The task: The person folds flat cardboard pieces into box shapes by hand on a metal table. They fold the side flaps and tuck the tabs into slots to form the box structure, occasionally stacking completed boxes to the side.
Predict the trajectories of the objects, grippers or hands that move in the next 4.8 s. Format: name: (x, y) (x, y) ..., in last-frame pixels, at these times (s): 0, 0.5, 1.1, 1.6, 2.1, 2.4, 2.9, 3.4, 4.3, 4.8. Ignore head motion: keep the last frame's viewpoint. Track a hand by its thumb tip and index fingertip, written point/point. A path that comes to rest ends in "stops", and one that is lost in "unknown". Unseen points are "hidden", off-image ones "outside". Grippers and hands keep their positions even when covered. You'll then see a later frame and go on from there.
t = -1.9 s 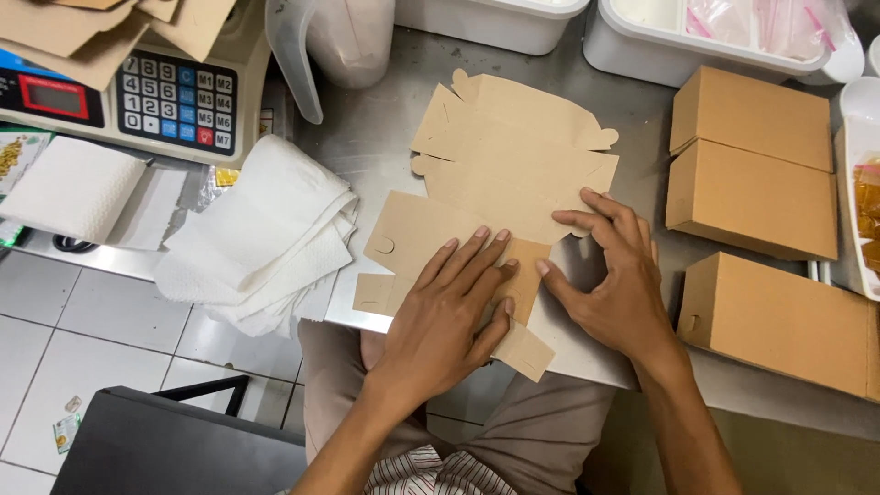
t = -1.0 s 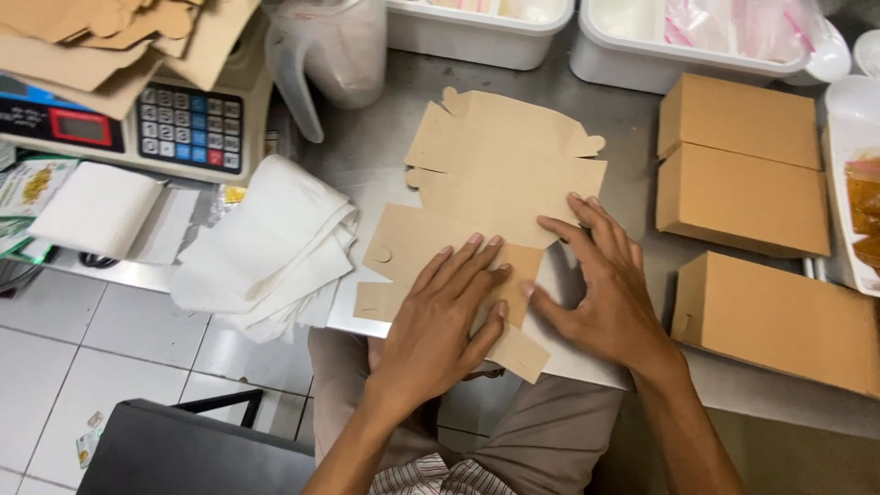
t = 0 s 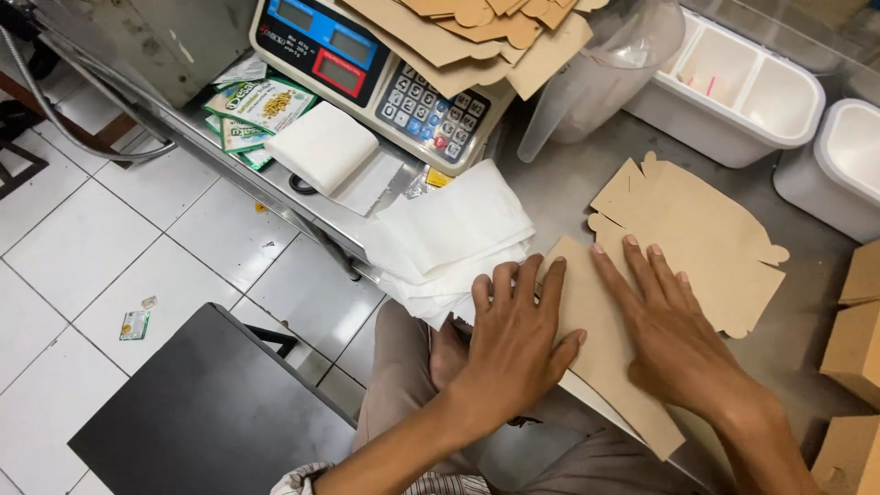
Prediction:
flat die-cut cardboard box blank: (657, 292) (658, 288) (680, 292) stops
left hand: (581, 332)/(558, 263) (606, 340)/(587, 278) (626, 359)/(630, 329) (606, 270)/(623, 266) (617, 284)/(624, 258) (612, 317)/(634, 261) (601, 345)/(633, 267) (608, 281)/(623, 259) (600, 334)/(631, 268) (625, 297)/(631, 265)
right hand: (666, 361)/(595, 250) (654, 289)/(606, 260) (697, 253)/(676, 241) (637, 283)/(634, 230) stops

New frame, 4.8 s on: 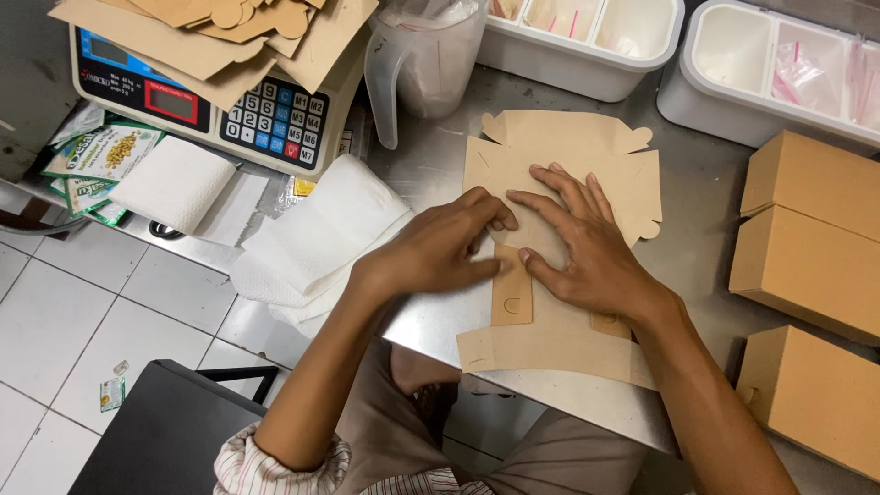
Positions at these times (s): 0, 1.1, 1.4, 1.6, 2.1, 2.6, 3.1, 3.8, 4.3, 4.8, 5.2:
flat die-cut cardboard box blank: (562, 247) (562, 246) (560, 245) (561, 244) (577, 299) (514, 308) (525, 296) (523, 304) (509, 300) (491, 303) (489, 302)
left hand: (508, 267)/(512, 232) (493, 311)/(510, 236) (500, 331)/(519, 250) (488, 321)/(519, 250) (476, 303)/(475, 289) (441, 235)/(418, 185) outside (575, 357)/(590, 281) (567, 373)/(575, 287) (553, 357)/(563, 300) (553, 354)/(562, 298)
right hand: (519, 255)/(506, 198) (523, 259)/(509, 198) (559, 249)/(527, 226) (622, 276)/(570, 257) (719, 341)/(695, 342) (664, 271)/(681, 264) (626, 289)/(645, 306) (624, 289)/(639, 286) (612, 285)/(603, 259) (566, 328)/(595, 227) (588, 292)/(607, 223)

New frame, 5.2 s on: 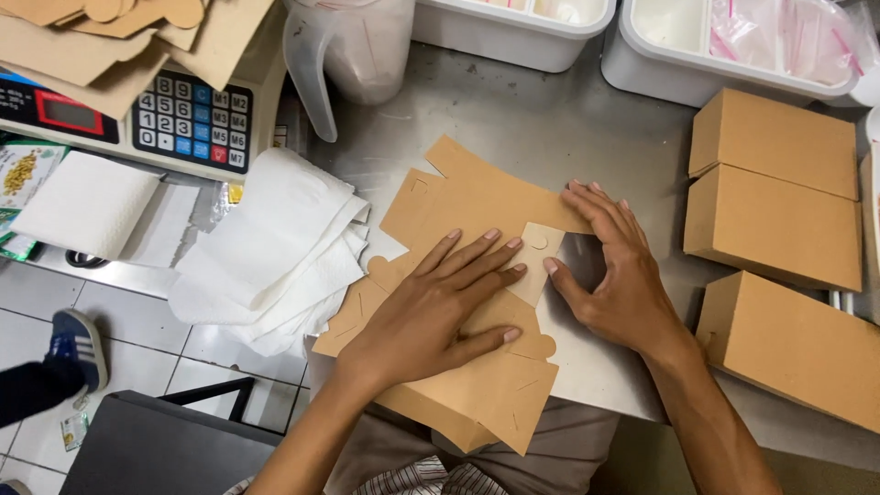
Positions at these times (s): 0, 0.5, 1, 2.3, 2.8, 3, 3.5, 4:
flat die-cut cardboard box blank: (454, 289) (453, 292) (449, 295) (475, 291) (475, 291) (475, 291) (474, 275) (478, 250)
folded brown cardboard box: (792, 344) (792, 344) (792, 344) (813, 141) (825, 125) (796, 120) stops
left hand: (518, 338)/(523, 279) (521, 335)/(525, 271) (527, 339)/(534, 278) (733, 201)/(828, 73) (770, 186)/(830, 49) (741, 297)/(750, 241) (547, 254)/(556, 240) (535, 208)/(541, 183)
right hand: (549, 269)/(561, 197) (567, 234)/(568, 194) (729, 363)/(771, 335) (867, 206)/outside (863, 156)/outside (853, 184)/(870, 146) (591, 185)/(570, 161) (570, 191)/(553, 163)

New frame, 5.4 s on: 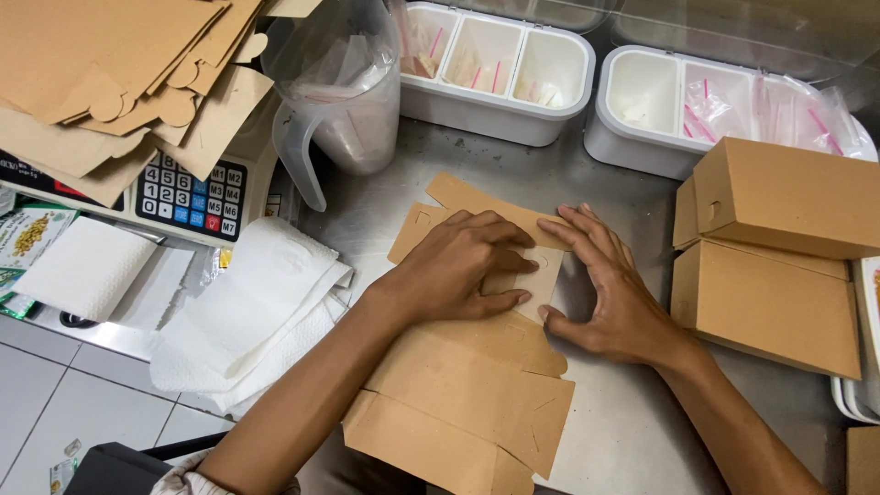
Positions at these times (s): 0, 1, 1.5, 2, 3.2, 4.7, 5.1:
flat die-cut cardboard box blank: (470, 330) (472, 331) (482, 324) (544, 337) (546, 347) (546, 356) (545, 356)
left hand: (520, 300)/(528, 274) (516, 281)/(527, 268) (438, 209)/(436, 204) (460, 219)/(445, 207) (472, 256)/(479, 223) (475, 256)/(479, 227) (473, 295)/(488, 233)
right hand: (544, 321)/(537, 225) (537, 290)/(550, 223) (535, 297)/(523, 254) (561, 283)/(543, 260) (569, 294)/(496, 282) stops

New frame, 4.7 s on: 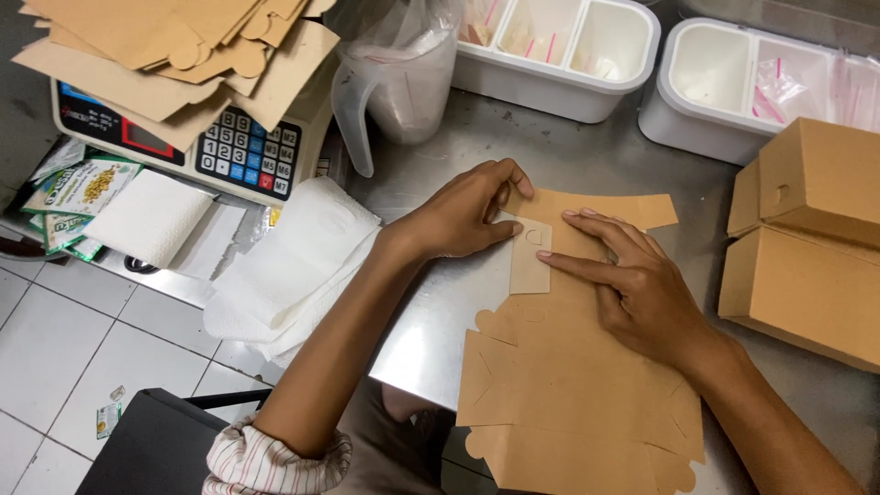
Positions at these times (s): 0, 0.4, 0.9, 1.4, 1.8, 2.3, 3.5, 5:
flat die-cut cardboard box blank: (580, 337) (581, 337) (580, 335) (583, 339) (586, 341) (583, 342) (583, 345) (562, 249)
left hand: (518, 230)/(524, 201) (514, 269)/(534, 207) (512, 276)/(529, 215) (517, 220)/(520, 198) (517, 261)/(533, 209) (511, 291)/(534, 215) (523, 269)/(524, 199) (496, 271)/(547, 228)
right hand: (612, 271)/(542, 258) (613, 272)/(542, 258) (613, 271)/(541, 258) (613, 274)/(543, 260) (613, 275)/(543, 261) (613, 273)/(542, 260) (653, 281)/(672, 273) (619, 296)/(591, 282)

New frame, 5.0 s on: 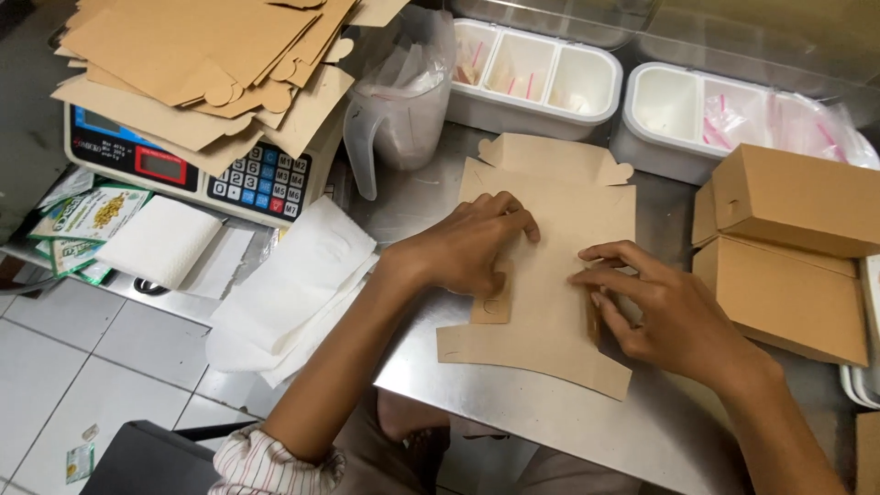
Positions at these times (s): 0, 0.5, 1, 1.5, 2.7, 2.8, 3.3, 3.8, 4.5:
flat die-cut cardboard box blank: (547, 258) (543, 256) (527, 252) (527, 252) (527, 252) (527, 252) (542, 252) (527, 262) (527, 262)
pile of loose white paper towels: (291, 292) (291, 292) (291, 292) (284, 302) (327, 271) stops
left hand: (489, 281)/(533, 241) (617, 297)/(656, 225) (345, 362)/(305, 322) (267, 344)/(265, 299) (361, 310)/(347, 269) (445, 329)/(443, 285) (611, 335)/(611, 259) (571, 331)/(574, 289) (582, 320)/(575, 277)
right hand: (600, 299)/(574, 287) (610, 307)/(612, 293) (329, 363)/(282, 329) (294, 329)/(258, 284) (580, 246)/(549, 226) (639, 279)/(611, 256) (596, 343)/(586, 311) (620, 313)/(615, 292) (602, 281)/(590, 249)

